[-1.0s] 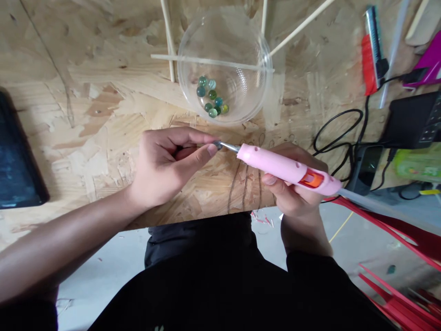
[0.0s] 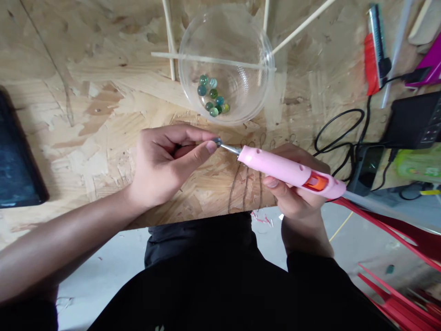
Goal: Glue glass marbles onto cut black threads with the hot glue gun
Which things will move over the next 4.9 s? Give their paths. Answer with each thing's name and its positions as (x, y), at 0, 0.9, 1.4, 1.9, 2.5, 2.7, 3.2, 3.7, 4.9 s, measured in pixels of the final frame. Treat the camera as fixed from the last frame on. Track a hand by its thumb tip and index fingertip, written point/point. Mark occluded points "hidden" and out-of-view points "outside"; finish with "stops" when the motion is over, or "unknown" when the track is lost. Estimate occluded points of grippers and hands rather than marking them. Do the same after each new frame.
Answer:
pink hot glue gun: (289, 171) (290, 169) (291, 170) (351, 161) (364, 95) (352, 100) (348, 106) stops
pale blue marble with black thread: (218, 142) (219, 144) (220, 146) (217, 143) (218, 145) (219, 146) (217, 141) (239, 173) hidden
left hand: (226, 147)/(220, 145) (228, 149)/(221, 147) (234, 156)/(221, 150) (223, 147)/(218, 144) (217, 150)/(216, 148) (220, 151)/(218, 149) (218, 145)/(218, 141) (248, 188)/(233, 169) unknown
right hand: (258, 181)/(262, 171) (260, 180)/(263, 168) (260, 180)/(264, 168) (320, 161)/(333, 159) (333, 106)/(330, 105) (322, 114)/(333, 104) (327, 164)/(347, 168) (266, 228)/(284, 200) unknown

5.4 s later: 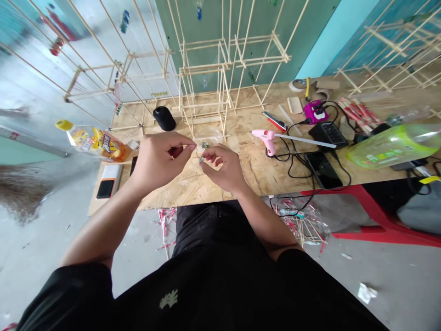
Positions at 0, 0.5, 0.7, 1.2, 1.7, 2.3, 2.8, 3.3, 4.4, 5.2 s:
pale blue marble with black thread: (201, 159) (198, 158) (196, 156) (194, 157) (189, 162) (170, 156) (162, 163) (160, 168) hidden (172, 164)
left hand: (192, 149)/(196, 150) (189, 146)/(193, 149) (188, 145)/(193, 148) (185, 145)/(190, 149) (177, 156)/(181, 159) (165, 183)/(169, 182) (158, 167)/(155, 162) (150, 209)/(152, 209) (151, 198)/(149, 199) (173, 166)/(173, 165)
right hand: (199, 164)/(201, 161) (198, 169)/(199, 156) (196, 168)/(198, 157) (192, 165)/(192, 154) (187, 165)/(187, 162) (174, 157)/(171, 158) (164, 165)/(161, 165) (163, 165)/(158, 169) (149, 196)/(136, 198) (212, 192)/(208, 189)

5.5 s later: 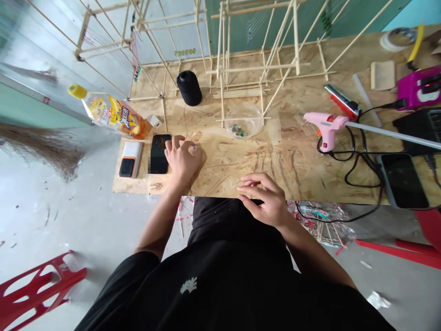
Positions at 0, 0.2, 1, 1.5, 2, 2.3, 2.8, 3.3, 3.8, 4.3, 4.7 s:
left hand: (196, 149)/(195, 147) (196, 149)/(195, 146) (170, 150)/(154, 142) (171, 149)/(155, 138) (170, 162)/(158, 148) (184, 152)/(174, 131) (231, 180)/(234, 174) (232, 183)/(236, 179) (230, 183)/(234, 179) (160, 176)/(163, 167) (161, 175)/(163, 164)
right hand: (241, 194)/(238, 192) (240, 196)/(237, 194) (240, 235)/(237, 226) (246, 230)/(243, 220) (253, 219)/(250, 211) (250, 221)/(248, 213) (283, 195)/(279, 193) unknown

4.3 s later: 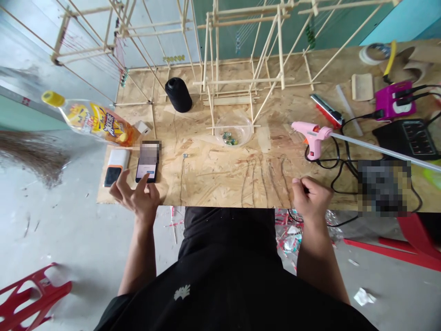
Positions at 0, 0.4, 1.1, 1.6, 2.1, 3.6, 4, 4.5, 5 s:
left hand: (148, 186)/(151, 176) (150, 184)/(152, 173) (148, 171)/(143, 161) (149, 164)/(146, 154) (153, 162)/(153, 151) (199, 183)/(202, 181) (232, 201)/(234, 198) (236, 202)/(232, 198) (236, 195)/(249, 176)
right hand: (294, 180)/(304, 198) (294, 181)/(304, 198) (293, 180)/(302, 197) (292, 180)/(301, 196) (292, 180)/(301, 197) (277, 170)/(280, 177) (250, 160)/(248, 159) (251, 160)/(248, 164) (237, 179)/(238, 182)

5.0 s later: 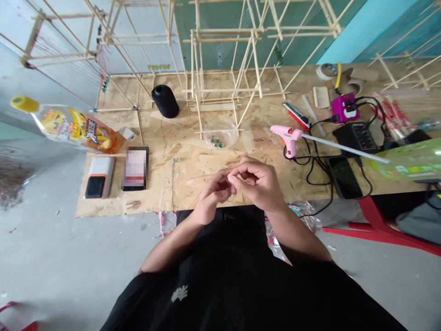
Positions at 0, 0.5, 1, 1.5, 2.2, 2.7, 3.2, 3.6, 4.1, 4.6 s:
dark teal glass marble: hidden hidden hidden hidden hidden hidden hidden hidden (218, 184) (216, 197)
cut black thread: (229, 180) (225, 188) (219, 195) (217, 194) (211, 196) (214, 199) (213, 200) (210, 199) (208, 188) (213, 198)
left hand: (228, 192)/(238, 175) (228, 187)/(223, 193) (225, 198)/(223, 200) (221, 197)/(216, 198) (213, 198)/(211, 199) (214, 199)/(213, 203) (213, 201)/(212, 204) (212, 200)/(210, 203) (208, 189)/(209, 189) (212, 197)/(216, 195)
right hand: (229, 177)/(229, 180) (225, 187)/(229, 191) (220, 199)/(219, 197) (215, 197)/(218, 199) (227, 141)/(222, 146) (219, 138)/(214, 137) (219, 137)/(219, 135) (223, 140)/(221, 136) (217, 185)/(215, 184) (214, 203)/(214, 195)

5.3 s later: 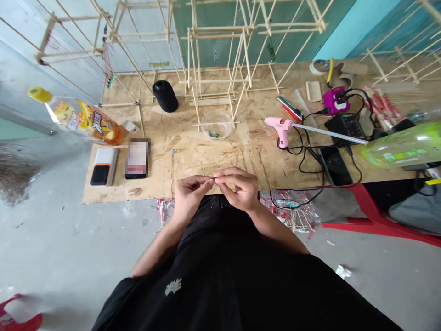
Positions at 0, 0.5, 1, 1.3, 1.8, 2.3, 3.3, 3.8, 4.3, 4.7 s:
pink hot glue gun: (280, 127) (280, 127) (280, 127) (279, 126) (257, 127) (245, 138) (246, 139) stops
dark teal glass marble: (214, 179) (232, 169) (232, 151) (223, 144) (216, 145) stops
cut black thread: (212, 181) (230, 171) (228, 154) (217, 150) (211, 159) (212, 154) stops
left hand: (217, 180)/(214, 180) (239, 172)/(231, 181) (235, 152)/(232, 155) (226, 146)/(223, 149) (217, 144)/(216, 148) stops
right hand: (217, 182)/(213, 184) (238, 175)/(233, 177) (283, 138)/(291, 146) (274, 133)/(279, 136) (254, 141)/(252, 138) (243, 152)/(240, 145) (242, 153)/(241, 149) (243, 153)/(241, 148) (243, 153)/(242, 151) (243, 154)/(244, 152)

